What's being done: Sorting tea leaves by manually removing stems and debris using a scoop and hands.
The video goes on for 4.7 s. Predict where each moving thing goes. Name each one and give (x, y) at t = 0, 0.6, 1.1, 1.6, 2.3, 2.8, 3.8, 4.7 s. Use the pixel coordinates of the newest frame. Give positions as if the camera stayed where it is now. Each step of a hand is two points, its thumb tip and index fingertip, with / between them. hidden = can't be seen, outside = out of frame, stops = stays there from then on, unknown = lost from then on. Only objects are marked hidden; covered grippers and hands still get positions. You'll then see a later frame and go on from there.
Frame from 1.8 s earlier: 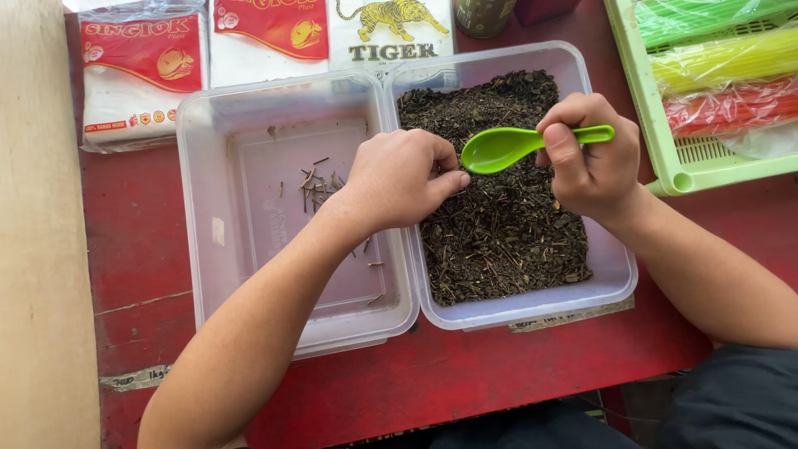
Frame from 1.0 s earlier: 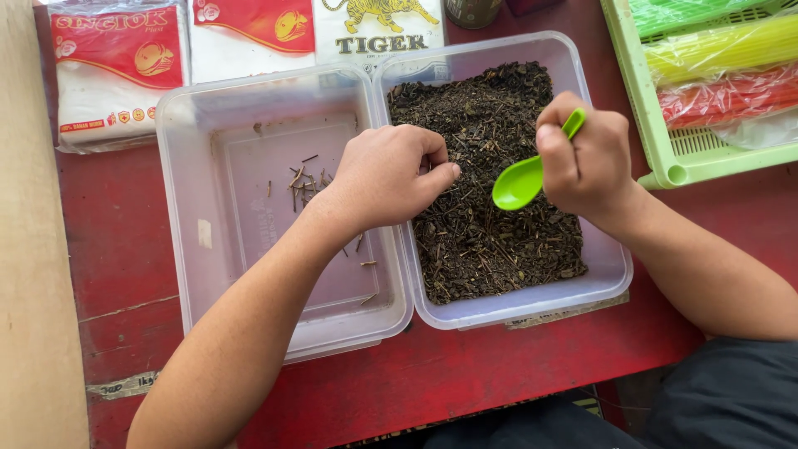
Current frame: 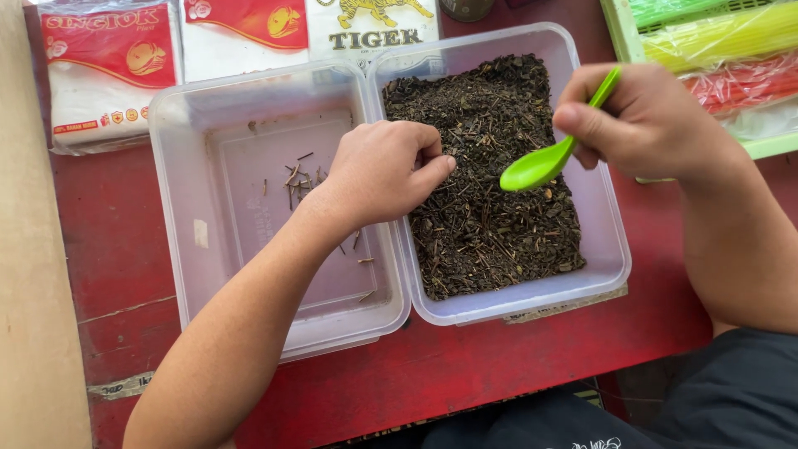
green plastic spoon: (552, 156) (510, 187) (517, 150) (515, 128) (512, 139) (533, 117) (517, 146) (505, 138)
left hand: (448, 160)/(422, 176) (447, 162)/(427, 175) (448, 162)/(428, 176) (447, 169)/(423, 177) (433, 164)/(429, 173) (348, 173)/(333, 201) (449, 154)/(422, 158) (448, 142)/(425, 158)
right hand: (555, 115)/(564, 138) (498, 157)/(511, 168) (528, 130)/(530, 138) (535, 109)/(538, 115) (536, 92)/(534, 108) (569, 94)/(551, 100) (543, 123)/(532, 133) (529, 112)/(517, 119)

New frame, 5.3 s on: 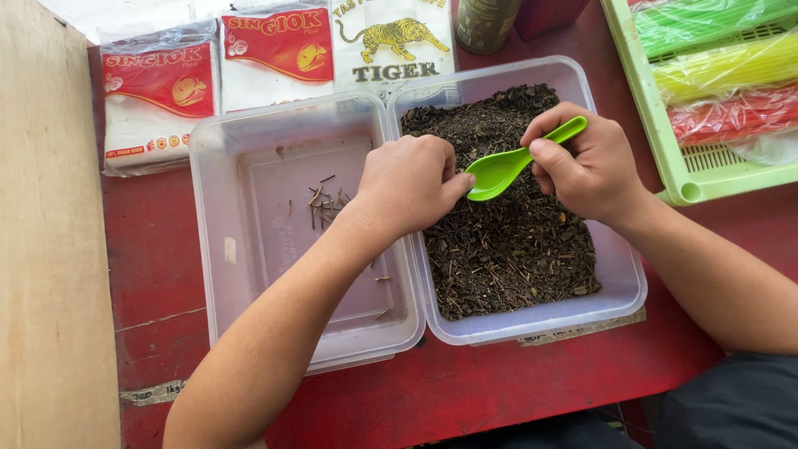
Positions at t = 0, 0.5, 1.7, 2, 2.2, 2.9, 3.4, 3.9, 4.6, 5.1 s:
green plastic spoon: (515, 162) (526, 161) (522, 169) (523, 169) (521, 170) (523, 170) (527, 163) (516, 165) (519, 148) (522, 177)
left hand: (464, 178)/(441, 186) (451, 178)/(446, 186) (451, 182)/(446, 185) (449, 192)/(444, 193) (446, 199)/(444, 197) (444, 201)/(442, 198) (458, 176)/(446, 185) (407, 156)/(394, 172) (367, 214)/(364, 210) (447, 195)/(446, 200)
right hand: (534, 138)/(526, 147) (545, 154)/(537, 159) (543, 164)/(540, 168) (542, 163)/(540, 169) (538, 168)/(537, 173) (537, 168)/(537, 172) (539, 179)/(535, 175) (534, 174)/(529, 169) (535, 162)/(530, 158) (542, 166)/(538, 171)

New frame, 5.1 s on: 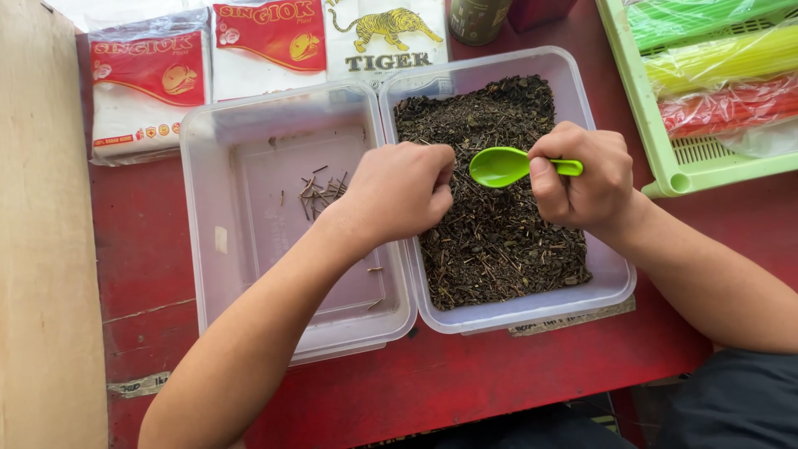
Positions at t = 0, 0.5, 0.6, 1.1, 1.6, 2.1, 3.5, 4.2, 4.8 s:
green plastic spoon: (515, 166) (510, 162) (510, 162) (510, 161) (519, 151) (525, 138) (535, 147) (512, 171) (511, 182)
left hand: (440, 184)/(439, 189) (446, 175)/(437, 173) (450, 175)/(437, 174) (460, 175)/(438, 171) (468, 167)/(437, 172) (459, 154)/(450, 171) (426, 145)/(410, 168) (338, 191)/(327, 209) (441, 186)/(428, 187)
right hand: (535, 154)/(531, 160) (533, 141)/(529, 149) (530, 140)/(526, 149) (531, 135)/(525, 141) (541, 123)/(533, 134) (557, 111)/(550, 120) (570, 129)/(563, 131) (534, 176)/(529, 172) (522, 159)/(515, 164)

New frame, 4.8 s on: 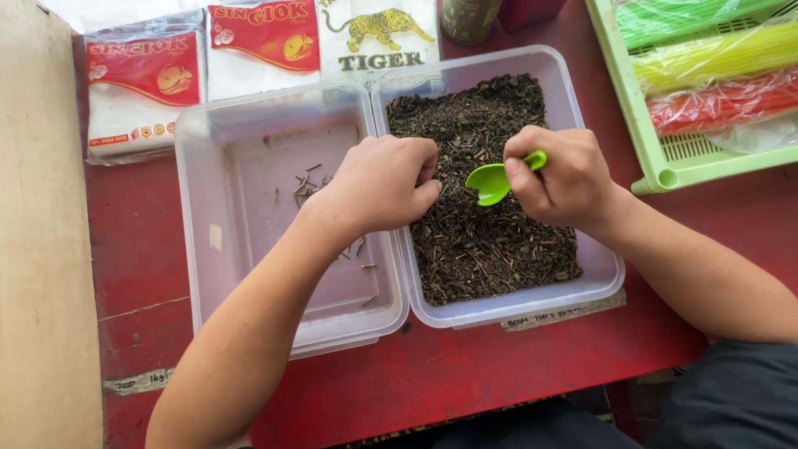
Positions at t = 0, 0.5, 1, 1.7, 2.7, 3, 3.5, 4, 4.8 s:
green plastic spoon: (499, 178) (510, 155) (499, 173) (493, 173) (501, 157) (498, 153) (504, 149) (506, 155) (501, 174)
left hand: (431, 183)/(418, 184) (432, 176)/(423, 179) (428, 181)/(423, 187) (431, 195)/(421, 188) (461, 180)/(430, 186) (447, 176)/(431, 186) (373, 180)/(363, 197) (325, 203)/(313, 229) (436, 181)/(411, 193)
right hand: (509, 156)/(503, 160) (526, 142)/(524, 148) (515, 154)/(519, 157) (513, 138)/(508, 143) (527, 125)/(518, 133) (522, 128)/(516, 135) (531, 128)/(524, 134) (526, 146)/(525, 147) (513, 145)/(509, 154)

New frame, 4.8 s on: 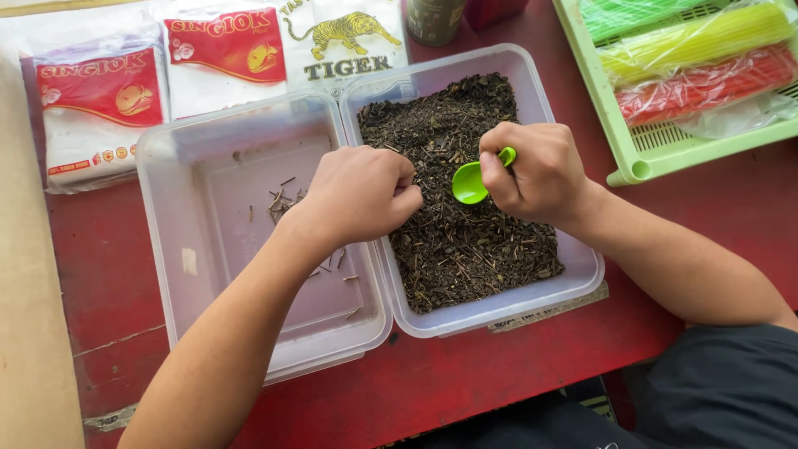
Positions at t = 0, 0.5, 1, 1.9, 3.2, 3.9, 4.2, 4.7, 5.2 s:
green plastic spoon: (476, 178) (483, 177) (479, 165) (477, 148) (482, 130) (465, 150) (490, 123) (491, 146) (511, 197)
left hand: (412, 189)/(388, 204) (413, 188)/(389, 202) (416, 184)/(394, 204) (436, 178)/(403, 197) (307, 223)/(314, 216) (388, 173)/(380, 180) stops
right hand: (486, 149)/(483, 158) (493, 140)/(488, 154) (496, 126)/(491, 140) (498, 113)/(496, 120) (518, 109)/(496, 117) (486, 158)/(473, 145) (500, 112)/(501, 109) (500, 118)/(495, 132) (483, 151)/(500, 167)

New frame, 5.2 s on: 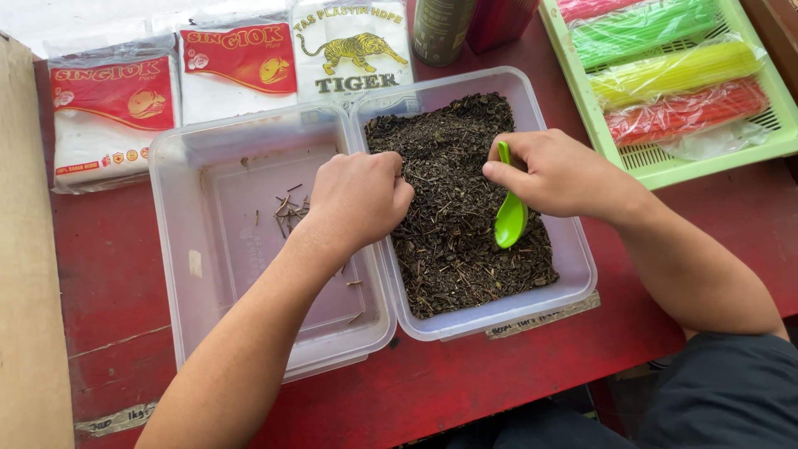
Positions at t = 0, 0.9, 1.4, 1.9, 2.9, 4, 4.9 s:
green plastic spoon: (511, 207) (481, 195) (469, 224) (476, 175) (477, 161) (480, 173) (484, 165)
left hand: (398, 182)/(388, 188) (397, 181)/(385, 192) (398, 180)/(384, 192) (397, 179)/(384, 190) (387, 197)/(395, 174) (401, 184)/(391, 186) (397, 184)/(384, 191)
right hand: (486, 163)/(501, 179) (499, 194)/(507, 194) (460, 199)/(469, 216) (484, 134)/(486, 158) (491, 173)/(479, 163) (491, 158)/(489, 165) (495, 152)/(497, 159)

